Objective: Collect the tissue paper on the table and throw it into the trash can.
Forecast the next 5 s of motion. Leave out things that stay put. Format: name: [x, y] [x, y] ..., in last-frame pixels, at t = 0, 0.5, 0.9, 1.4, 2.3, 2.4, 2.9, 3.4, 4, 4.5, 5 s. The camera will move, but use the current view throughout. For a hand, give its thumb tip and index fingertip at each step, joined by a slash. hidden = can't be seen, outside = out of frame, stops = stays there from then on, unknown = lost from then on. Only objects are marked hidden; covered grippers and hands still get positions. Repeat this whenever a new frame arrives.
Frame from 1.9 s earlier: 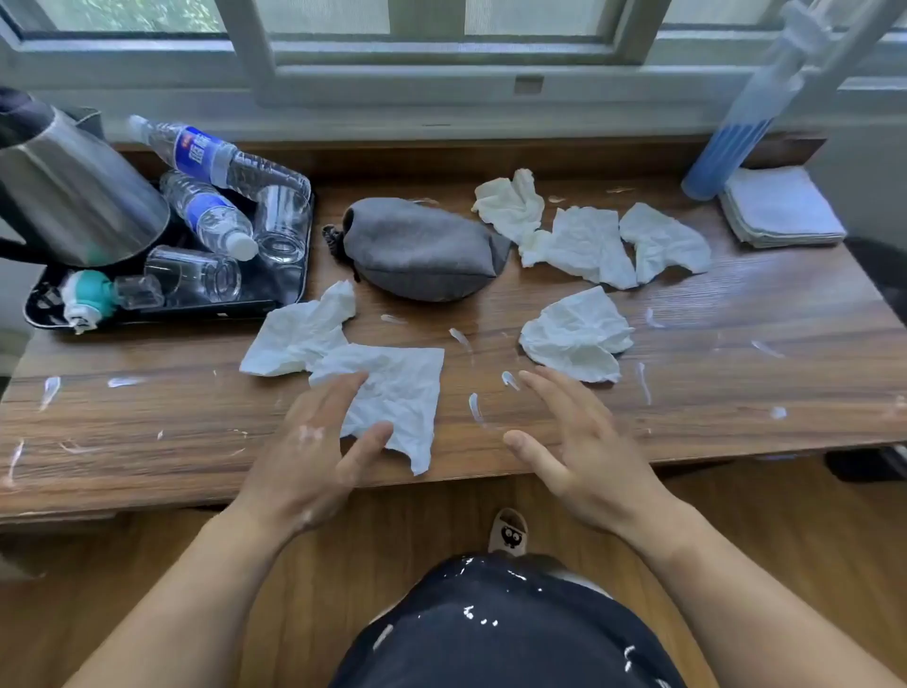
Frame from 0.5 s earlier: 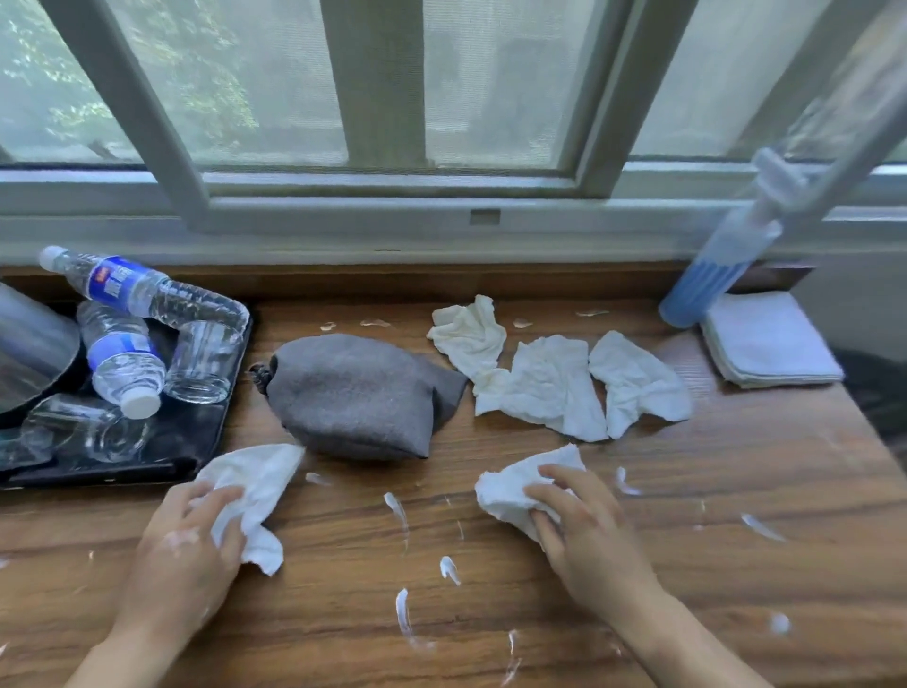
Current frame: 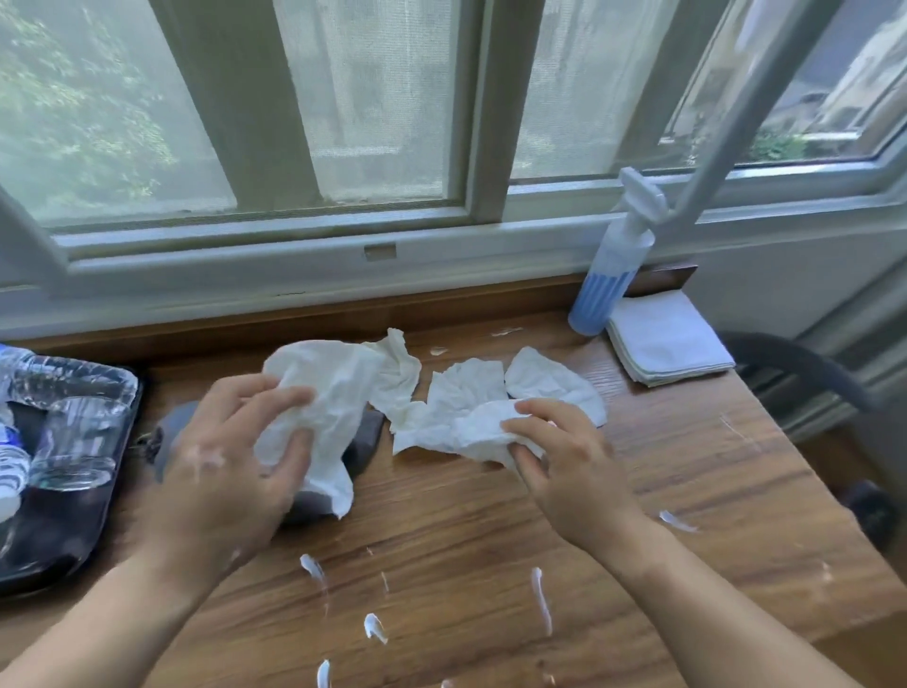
flat white tissue: [319, 411] [462, 385] hidden hidden hidden hidden hidden hidden hidden hidden hidden
crumpled white tissue: [493, 430] [531, 390] hidden hidden hidden hidden hidden hidden hidden hidden hidden
bunch of white tissues: [465, 397] [483, 403] [482, 394] [480, 393] [573, 458] [627, 487] outside outside outside outside outside
left hand: [301, 438]/[305, 402] [445, 402]/[443, 372] [478, 430]/[446, 351] [463, 423]/[461, 367] [593, 497]/[585, 425] [652, 530]/[643, 447] outside outside outside outside outside
right hand: [519, 450]/[509, 430] [542, 405]/[535, 382] [506, 450]/[507, 373] [514, 426]/[501, 387] [537, 536]/[562, 433] [576, 557]/[613, 452] outside outside outside outside outside

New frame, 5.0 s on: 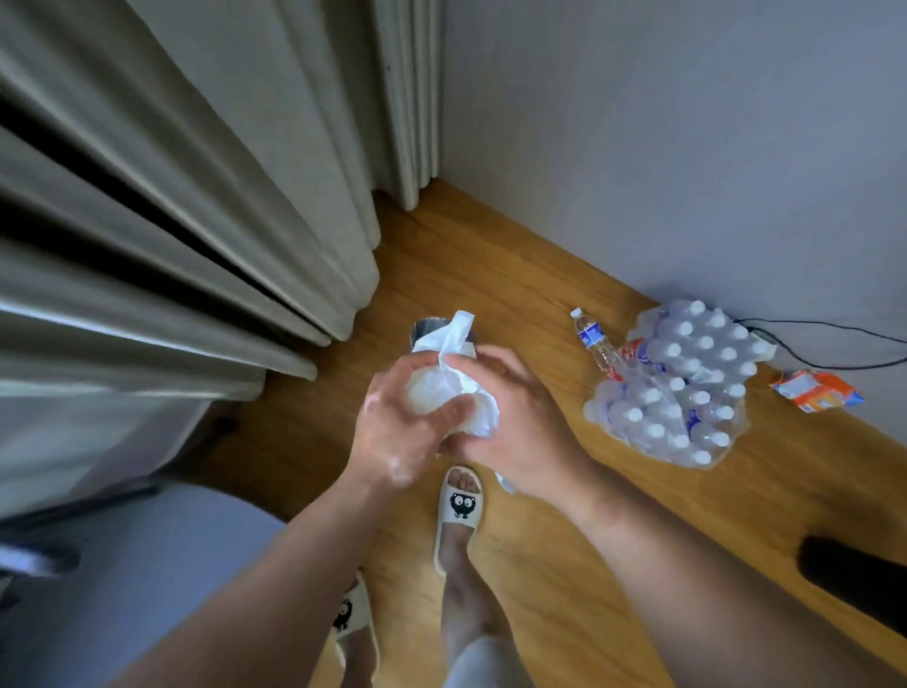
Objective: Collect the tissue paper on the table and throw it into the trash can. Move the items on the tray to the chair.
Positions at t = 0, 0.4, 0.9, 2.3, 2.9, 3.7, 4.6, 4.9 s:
bunch of white tissues: [449, 384] [450, 366] [439, 360] outside hidden hidden hidden hidden
left hand: [474, 396]/[447, 356] [458, 371]/[445, 353] [452, 376]/[427, 352] outside unknown
right hand: [441, 448]/[442, 359] [447, 403]/[448, 355] [439, 390]/[441, 345] outside unknown

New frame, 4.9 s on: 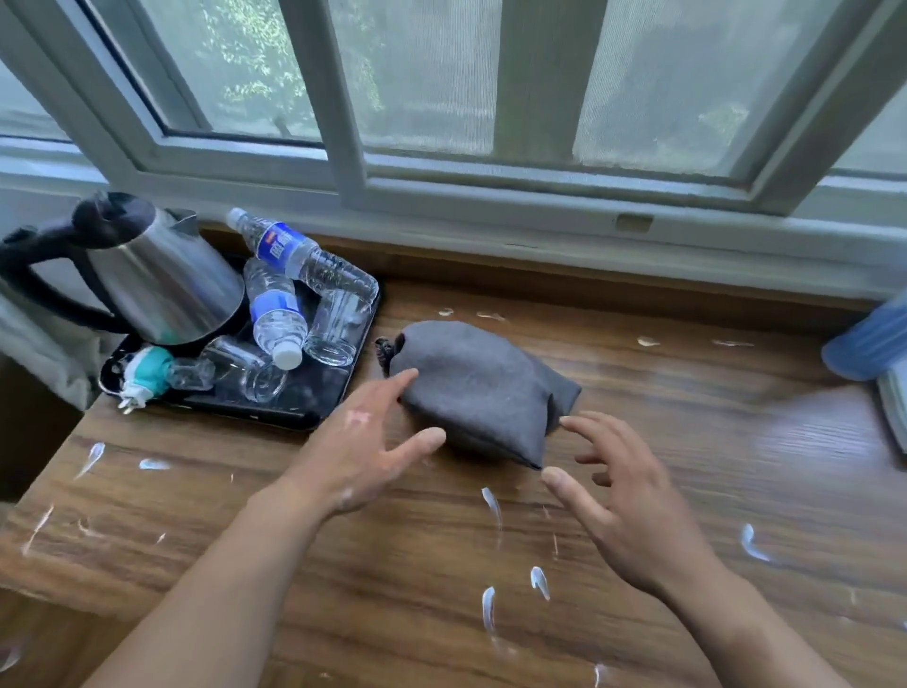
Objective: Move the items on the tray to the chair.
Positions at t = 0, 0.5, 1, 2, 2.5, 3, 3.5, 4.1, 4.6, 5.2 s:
gray drawstring pouch: [479, 390] [480, 386] [475, 388] [288, 268] [264, 276] [266, 278] [273, 283] [273, 283] [268, 282] [266, 284]
left hand: [443, 431]/[415, 367] [461, 387]/[454, 320] [453, 409]/[467, 337] [254, 293]/[258, 232] [235, 307]/[217, 242] [228, 324]/[213, 261] [75, 397]/[69, 337] [96, 347]/[103, 296] [137, 366]/[99, 276] [146, 345]/[108, 263]
right hand: [548, 472]/[557, 421] [478, 418]/[528, 349] [441, 433]/[510, 364] [262, 308]/[317, 236] [257, 314]/[290, 229] [271, 323]/[294, 237] [246, 430]/[305, 341] [211, 426]/[292, 338] [229, 404]/[314, 318] [230, 391]/[314, 308]

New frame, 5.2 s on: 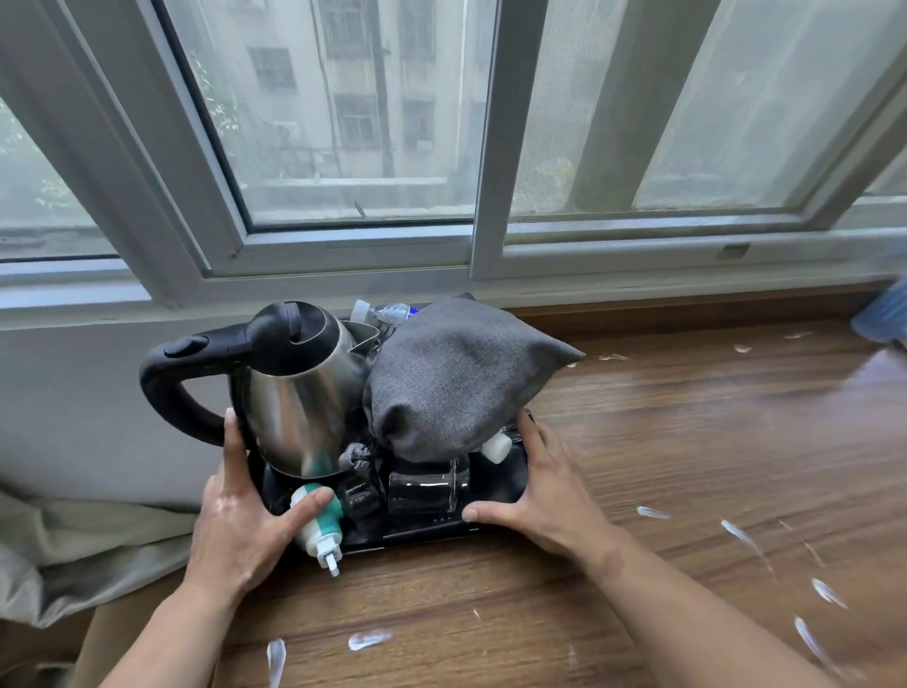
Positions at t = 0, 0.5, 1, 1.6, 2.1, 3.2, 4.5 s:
gray drawstring pouch: [458, 377] [476, 384] [588, 389] [879, 424] outside outside outside
black tray with kettle, bottles and glasses: [390, 475] [396, 486] [482, 491] [729, 528] outside outside outside
left hand: [326, 490]/[231, 400] [333, 498]/[237, 404] [436, 509]/[328, 390] [718, 553]/[597, 406] outside outside outside
right hand: [464, 513]/[511, 391] [471, 522]/[516, 411] [580, 549]/[642, 408] [888, 612]/outside outside outside outside

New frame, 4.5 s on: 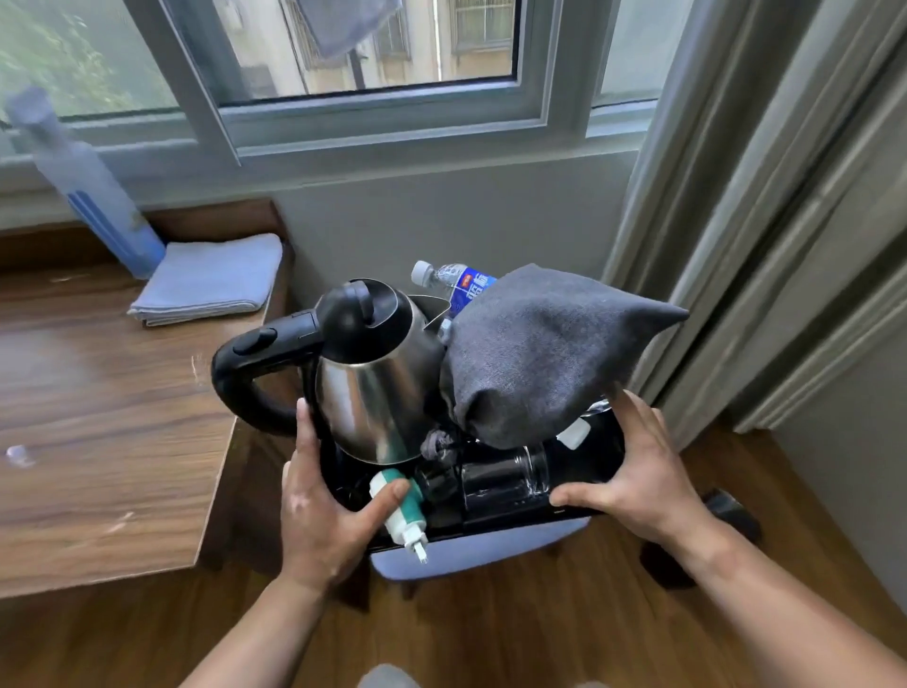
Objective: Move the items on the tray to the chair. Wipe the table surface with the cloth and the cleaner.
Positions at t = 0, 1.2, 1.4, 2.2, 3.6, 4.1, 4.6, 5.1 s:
gray drawstring pouch: [546, 352] [506, 450] [505, 449] [504, 442] [516, 431] stops
black tray with kettle, bottles and glasses: [465, 461] [463, 510] [466, 508] [468, 496] [460, 489] stops
left hand: [403, 482]/[304, 401] [436, 529]/[380, 482] [437, 524]/[384, 483] [442, 512]/[386, 472] [410, 532]/[382, 507] outside/[106, 475] outside outside
right hand: [553, 505]/[589, 379] [507, 529]/[533, 459] [509, 525]/[533, 455] [513, 516]/[536, 448] [564, 486]/[556, 445] [129, 529]/[235, 459] outside outside/[88, 325]

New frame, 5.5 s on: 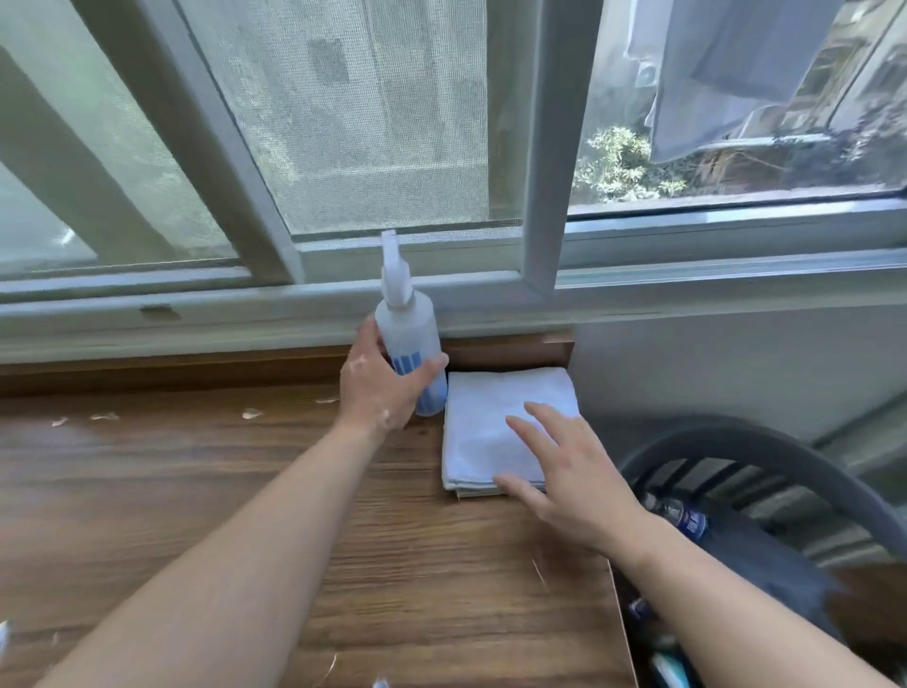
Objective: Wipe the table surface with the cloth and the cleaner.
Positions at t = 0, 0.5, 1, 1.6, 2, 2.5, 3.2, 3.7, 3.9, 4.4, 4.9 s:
spray bottle of blue cleaner: [411, 338] [374, 350] [301, 510] [284, 595] [308, 597] [267, 603] [205, 605] [165, 604] [157, 580] [179, 579] [165, 604]
folded white cloth: [507, 428] [506, 429] [507, 429] [508, 429] [508, 429] [503, 430] [406, 435] [396, 486] [351, 446] [428, 434] [363, 449]
left hand: [441, 358]/[389, 318] [419, 349]/[381, 325] [335, 489]/[328, 409] [334, 547]/[332, 508] [358, 566]/[363, 512] [305, 588]/[324, 515] [228, 597]/[258, 524] [191, 575]/[210, 502] [189, 537]/[204, 474] [209, 534]/[230, 478] [194, 558]/[218, 490]
right hand: [499, 473]/[512, 423] [491, 443]/[494, 391] [489, 443]/[494, 392] [486, 444]/[488, 392] [485, 443]/[486, 394] [443, 444]/[455, 392] [346, 439]/[368, 390] [331, 507]/[345, 453] [284, 460]/[305, 405] [370, 437]/[406, 385] [300, 458]/[325, 411]

